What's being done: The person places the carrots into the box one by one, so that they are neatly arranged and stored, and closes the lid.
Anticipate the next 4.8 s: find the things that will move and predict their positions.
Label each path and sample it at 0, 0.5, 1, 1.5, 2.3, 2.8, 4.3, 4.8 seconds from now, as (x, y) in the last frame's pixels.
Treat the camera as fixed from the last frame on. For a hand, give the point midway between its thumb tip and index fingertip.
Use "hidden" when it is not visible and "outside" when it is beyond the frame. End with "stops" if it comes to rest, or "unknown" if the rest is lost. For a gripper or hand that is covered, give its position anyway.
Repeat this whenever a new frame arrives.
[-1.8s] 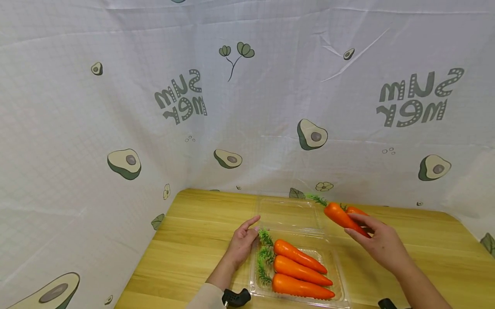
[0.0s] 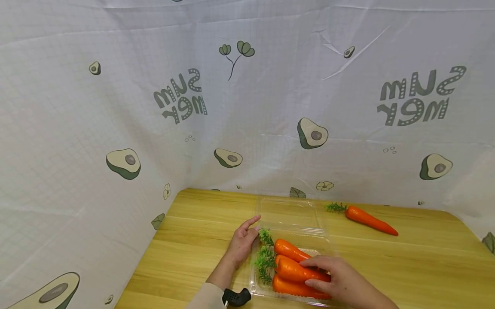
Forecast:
right hand: (311, 279) (308, 279) (308, 281) (323, 261) (348, 238) (365, 221) (382, 225) (378, 222)

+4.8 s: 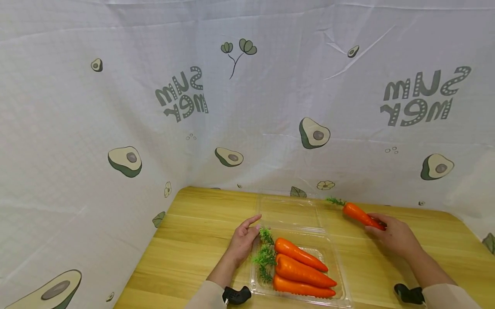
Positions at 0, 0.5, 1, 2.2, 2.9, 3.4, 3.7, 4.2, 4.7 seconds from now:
orange carrot with green leaves: (363, 217) (356, 212) (344, 215) (312, 240) (300, 252) (298, 254) stops
right hand: (378, 223) (373, 221) (360, 224) (328, 249) (317, 259) (313, 262) (314, 263) (325, 250) (345, 233)

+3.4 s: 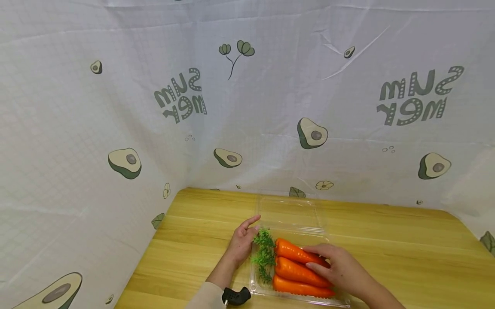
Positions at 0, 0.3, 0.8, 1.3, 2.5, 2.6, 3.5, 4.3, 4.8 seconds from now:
clear plastic box with hinged lid: (298, 264) (298, 264) (298, 264) (298, 264) (298, 263) (298, 263) (299, 265) (298, 263) (296, 254)
right hand: (313, 262) (313, 262) (325, 249) (344, 232) (339, 232) (339, 232) (340, 235) (339, 233) (337, 226)

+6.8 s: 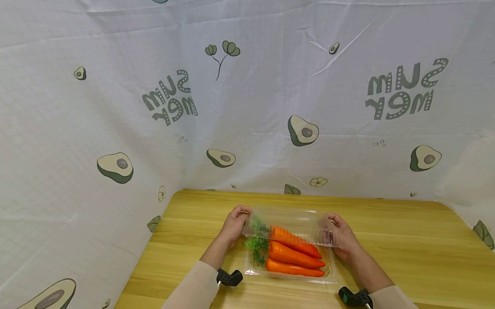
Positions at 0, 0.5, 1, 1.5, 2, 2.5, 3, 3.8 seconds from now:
orange carrot with green leaves: (292, 256) (292, 256) (292, 256) (292, 256) (292, 256) (291, 256) (291, 249) (290, 244)
orange carrot with green leaves: (292, 241) (292, 241) (292, 241) (292, 241) (292, 241) (291, 240) (291, 235) (289, 230)
clear plastic box with hinged lid: (290, 246) (290, 246) (290, 246) (290, 247) (290, 249) (288, 247) (288, 241) (286, 236)
left hand: (260, 214) (261, 214) (259, 218) (255, 233) (252, 253) (255, 261) (258, 259) (258, 255)
right hand: (333, 222) (335, 218) (340, 226) (342, 241) (344, 260) (342, 267) (342, 261) (340, 257)

